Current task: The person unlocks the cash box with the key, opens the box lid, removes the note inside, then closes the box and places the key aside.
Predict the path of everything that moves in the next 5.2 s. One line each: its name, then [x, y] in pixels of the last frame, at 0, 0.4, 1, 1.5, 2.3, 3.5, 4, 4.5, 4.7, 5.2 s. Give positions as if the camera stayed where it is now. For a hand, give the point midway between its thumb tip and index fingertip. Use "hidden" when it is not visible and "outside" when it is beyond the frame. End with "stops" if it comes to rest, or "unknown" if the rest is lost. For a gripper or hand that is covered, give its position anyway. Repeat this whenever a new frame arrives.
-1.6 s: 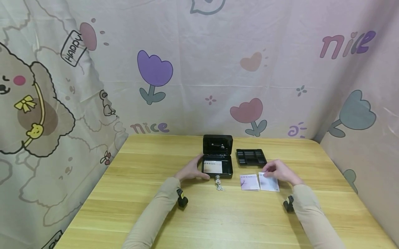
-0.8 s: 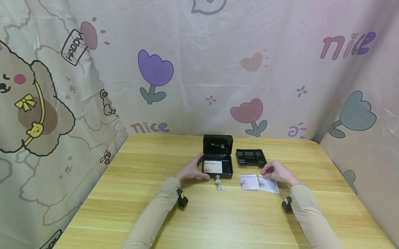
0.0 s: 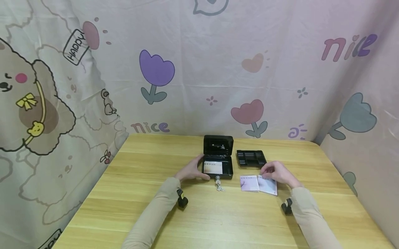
right hand: [259, 177] [259, 174] [256, 169] [248, 168] [225, 167] [208, 165] stops

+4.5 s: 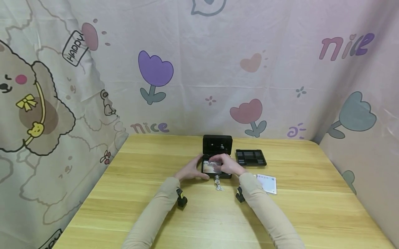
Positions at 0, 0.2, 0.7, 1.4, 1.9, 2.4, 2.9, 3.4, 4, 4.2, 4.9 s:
folded brown banknote: [212, 167] [212, 167] [212, 167] [214, 167] [215, 167] [216, 163] [220, 159] [228, 161] [251, 167] [259, 169] [284, 176]
right hand: [207, 167] [207, 166] [207, 166] [206, 164] [207, 164] [210, 159] [214, 154] [221, 154] [244, 161] [252, 163] [278, 171]

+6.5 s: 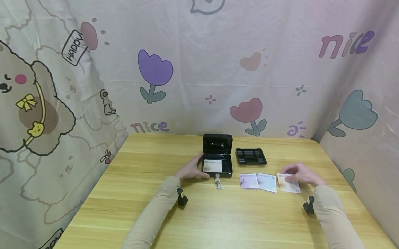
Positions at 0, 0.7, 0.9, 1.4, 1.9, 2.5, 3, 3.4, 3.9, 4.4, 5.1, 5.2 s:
right hand: [282, 180] [282, 180] [283, 180] [283, 178] [278, 171] [263, 165] [245, 165] [233, 164] [218, 164] [213, 164] stops

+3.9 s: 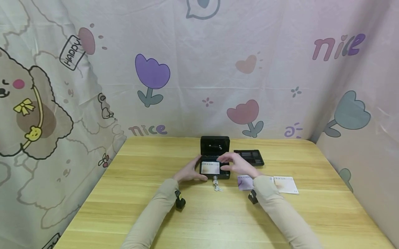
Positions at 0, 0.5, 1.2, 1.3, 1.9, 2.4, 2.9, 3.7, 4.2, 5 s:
right hand: [216, 165] [210, 166] [209, 167] [208, 166] stops

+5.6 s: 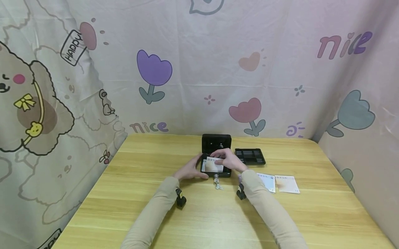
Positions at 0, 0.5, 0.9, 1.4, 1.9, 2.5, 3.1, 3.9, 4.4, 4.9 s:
folded brown banknote: [214, 165] [215, 160] [217, 160] [232, 165] [263, 173] [298, 174] [308, 178] [309, 183] stops
right hand: [209, 160] [211, 154] [212, 154] [229, 160] [261, 167] [296, 167] [305, 171] [307, 177] stops

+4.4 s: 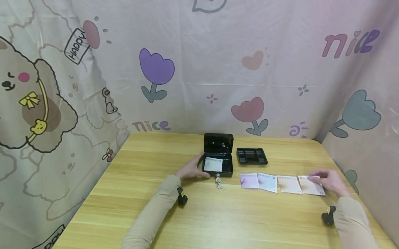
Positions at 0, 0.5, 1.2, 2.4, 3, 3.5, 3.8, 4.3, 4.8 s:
right hand: [309, 179] [308, 178] [303, 172] [274, 161] [255, 160] [237, 157] [229, 157] [219, 159] [214, 161]

